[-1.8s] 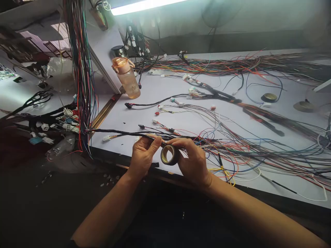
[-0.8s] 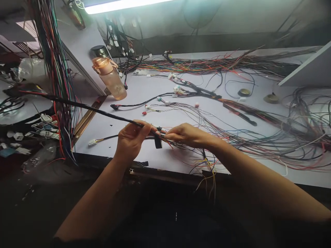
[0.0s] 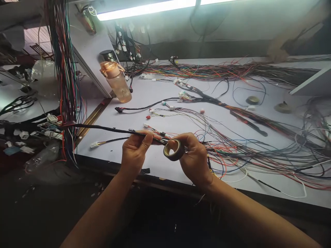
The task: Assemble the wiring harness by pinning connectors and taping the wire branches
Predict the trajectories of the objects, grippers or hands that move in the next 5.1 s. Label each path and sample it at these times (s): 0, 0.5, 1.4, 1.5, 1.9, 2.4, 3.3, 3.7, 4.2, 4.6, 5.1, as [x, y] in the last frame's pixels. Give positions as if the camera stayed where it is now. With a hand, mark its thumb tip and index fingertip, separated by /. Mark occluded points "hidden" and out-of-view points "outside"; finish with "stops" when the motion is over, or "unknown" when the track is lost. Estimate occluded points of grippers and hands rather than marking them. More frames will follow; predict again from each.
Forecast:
black tape roll: [174, 149] [170, 142] [167, 156] [171, 162] [176, 157] [173, 149] [169, 139] [167, 140] [169, 142] [176, 163] [178, 143]
black-taped wire harness branch: [142, 135] [147, 143] [153, 133] [153, 136] [153, 142] [152, 147] [147, 143] [148, 145] [150, 146] [149, 144] [151, 146]
left hand: [153, 136]/[153, 135] [160, 145]/[157, 144] [166, 135]/[162, 135] [165, 137]/[161, 138] [163, 144]/[161, 140] [164, 150]/[162, 148] [158, 142]/[153, 142] [158, 143]/[154, 143] [162, 145]/[160, 144] [161, 142]/[159, 142] [162, 144]/[160, 145]
right hand: [171, 142]/[174, 142] [171, 142]/[169, 144] [173, 151]/[166, 148] [171, 152]/[167, 150] [173, 149]/[171, 146] unknown

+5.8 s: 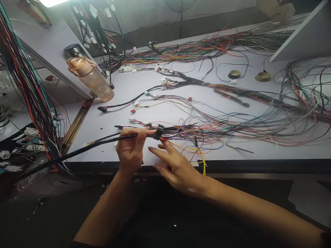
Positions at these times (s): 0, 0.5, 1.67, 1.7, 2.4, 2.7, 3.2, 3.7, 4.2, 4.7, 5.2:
black tape roll: [159, 132] [168, 147] [163, 140] [163, 141] [159, 143] stops
black-taped wire harness branch: [136, 136] [133, 135] [145, 143] [146, 143] [147, 136] [148, 134] [146, 133] [146, 134] [147, 136] stops
left hand: [144, 133]/[143, 133] [140, 132]/[140, 133] [161, 143]/[162, 142] [161, 142]/[162, 141] [161, 136]/[162, 136] [160, 134]/[161, 133] [158, 132]/[158, 133] [158, 133]/[159, 134] [160, 135]/[160, 137] stops
right hand: [158, 164]/[149, 149] [184, 149]/[174, 153] [172, 148]/[164, 126] [171, 149]/[164, 128] [178, 139]/[178, 132] [185, 158]/[179, 151] [233, 169]/[233, 171] [201, 145]/[190, 145] [193, 163]/[201, 148] [193, 144]/[193, 146] [220, 161]/[219, 160]

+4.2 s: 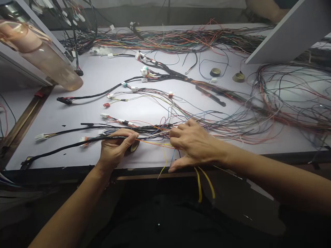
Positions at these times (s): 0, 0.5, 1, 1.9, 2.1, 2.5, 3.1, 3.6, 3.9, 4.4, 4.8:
black tape roll: [133, 146] [133, 147] [132, 147] [139, 153] [139, 154] [138, 155] [140, 154] stops
black-taped wire harness branch: [119, 138] [120, 139] [118, 139] [125, 144] [124, 144] [124, 145] [125, 144] stops
left hand: [135, 136]/[135, 138] [136, 137]/[136, 140] [136, 139]/[136, 141] [143, 143]/[143, 145] stops
right hand: [170, 166]/[179, 148] [171, 146]/[171, 147] [195, 162]/[194, 162] [178, 152]/[169, 143] [182, 152]/[171, 143] [198, 135]/[194, 133] [181, 135]/[185, 138] [250, 96]/[242, 100] [270, 85]/[265, 85] [204, 112]/[202, 114] [196, 117]/[197, 121]

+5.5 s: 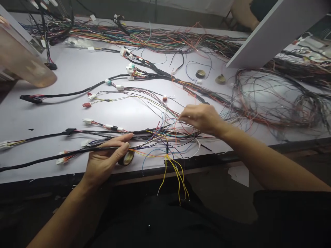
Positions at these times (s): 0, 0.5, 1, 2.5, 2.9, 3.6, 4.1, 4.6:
right hand: [181, 117]/[182, 121] [198, 117]/[196, 116] [138, 163]/[138, 128] [162, 149]/[160, 148] [167, 149]/[165, 147] [156, 157]/[158, 156] [178, 191]/[182, 186] [194, 213]/[183, 190]

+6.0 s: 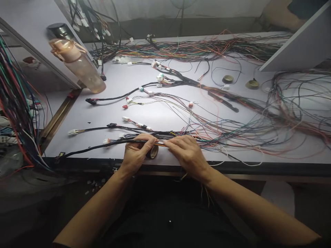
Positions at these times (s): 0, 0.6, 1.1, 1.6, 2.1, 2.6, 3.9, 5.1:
black tape roll: [153, 152] [155, 155] [166, 140] [164, 140] [165, 155] [174, 148] [170, 157] [171, 159]
black-taped wire harness branch: [141, 141] [139, 142] [143, 150] [143, 152] [145, 147] [145, 144] [152, 145] [151, 145]
left hand: [154, 139]/[157, 141] [154, 141]/[154, 142] [157, 146]/[159, 147] [157, 151]/[162, 143] [156, 147]/[163, 142] [158, 141]/[160, 135] [163, 146]/[166, 145] [162, 145]/[162, 146]
right hand: [168, 149]/[162, 141] [156, 165]/[159, 162] [170, 130]/[176, 136] [169, 176]/[162, 165] [161, 162]/[161, 169] [180, 142]/[175, 153] [181, 155]/[172, 146] [176, 150]/[169, 147]

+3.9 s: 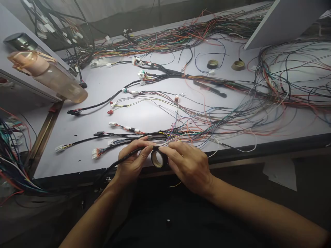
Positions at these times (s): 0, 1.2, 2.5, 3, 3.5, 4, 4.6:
black tape roll: [158, 159] [160, 161] [161, 146] [161, 153] [170, 146] [167, 141] hidden
black-taped wire harness branch: [139, 149] [138, 150] [145, 150] [139, 140] [138, 143] [142, 146] [144, 148]
left hand: [150, 148]/[153, 147] [150, 148]/[150, 148] [155, 151]/[157, 151] [147, 136]/[148, 139] [149, 141]/[149, 139] [157, 144]/[159, 145] [159, 147]/[162, 147]
right hand: [170, 154]/[159, 147] [164, 150]/[156, 149] [172, 163]/[169, 162] [169, 148]/[164, 143] [164, 140]/[165, 142] [174, 146]/[164, 134] [168, 146]/[172, 148]

